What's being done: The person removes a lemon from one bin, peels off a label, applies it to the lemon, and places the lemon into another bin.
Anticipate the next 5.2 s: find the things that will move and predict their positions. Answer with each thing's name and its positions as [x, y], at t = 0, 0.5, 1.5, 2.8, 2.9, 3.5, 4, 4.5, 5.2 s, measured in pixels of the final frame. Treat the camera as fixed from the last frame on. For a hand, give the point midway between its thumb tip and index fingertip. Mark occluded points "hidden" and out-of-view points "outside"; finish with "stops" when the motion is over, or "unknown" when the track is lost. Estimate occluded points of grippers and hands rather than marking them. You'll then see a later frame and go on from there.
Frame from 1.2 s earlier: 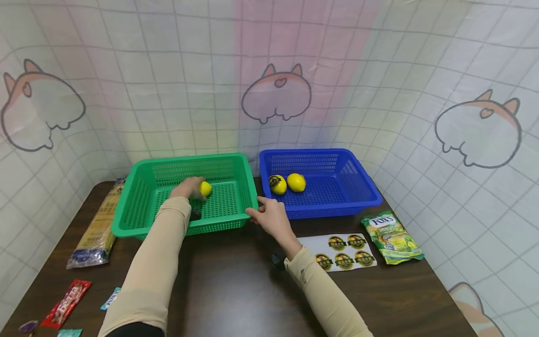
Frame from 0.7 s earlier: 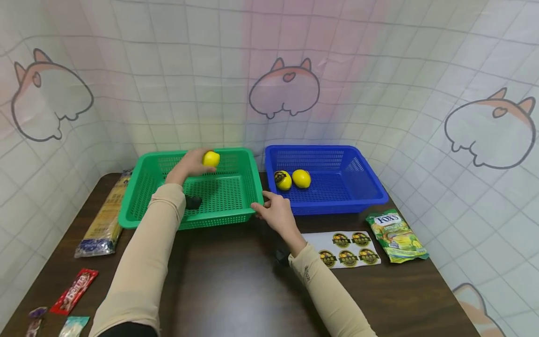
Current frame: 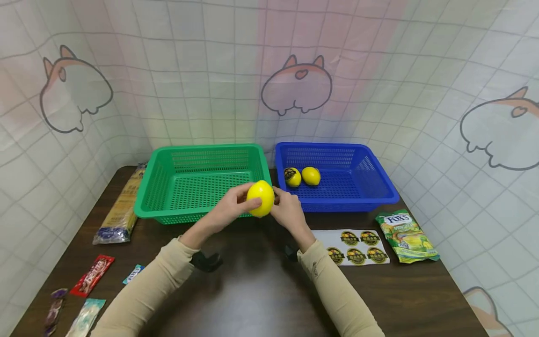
yellow lemon: [260, 198] [261, 232] [268, 239] [279, 252] [280, 251] [278, 249] [276, 247] [274, 247] [275, 241]
round black and gold sticker: [334, 255] [334, 255] [311, 254] [283, 242] [283, 243] [281, 242] [280, 241] [278, 248] [277, 242]
left hand: [265, 192] [264, 225] [272, 231] [281, 239] [281, 239] [278, 233] [275, 230] [277, 234] [276, 227]
right hand: [267, 193] [282, 211] [307, 253] [282, 230] [280, 231] [279, 231] [279, 231] [275, 233] [273, 230]

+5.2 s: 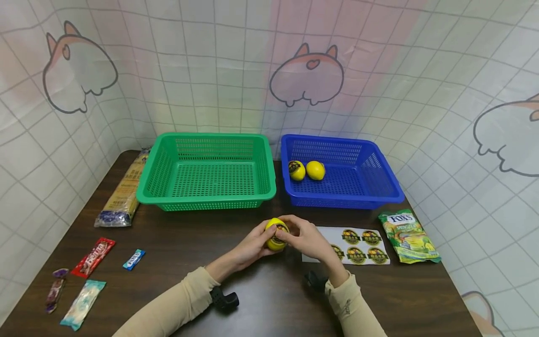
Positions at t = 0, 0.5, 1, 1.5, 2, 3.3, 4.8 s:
yellow lemon: [276, 235] [277, 236] [278, 234] [279, 234] [280, 234] [277, 239] [322, 158]
round black and gold sticker: [279, 236] [280, 236] [280, 234] [280, 233] [281, 233] [277, 241] [322, 156]
left hand: [277, 221] [278, 221] [280, 221] [279, 222] [280, 221] [282, 228] [288, 199]
right hand: [275, 224] [276, 224] [278, 223] [279, 224] [282, 223] [279, 228] [319, 154]

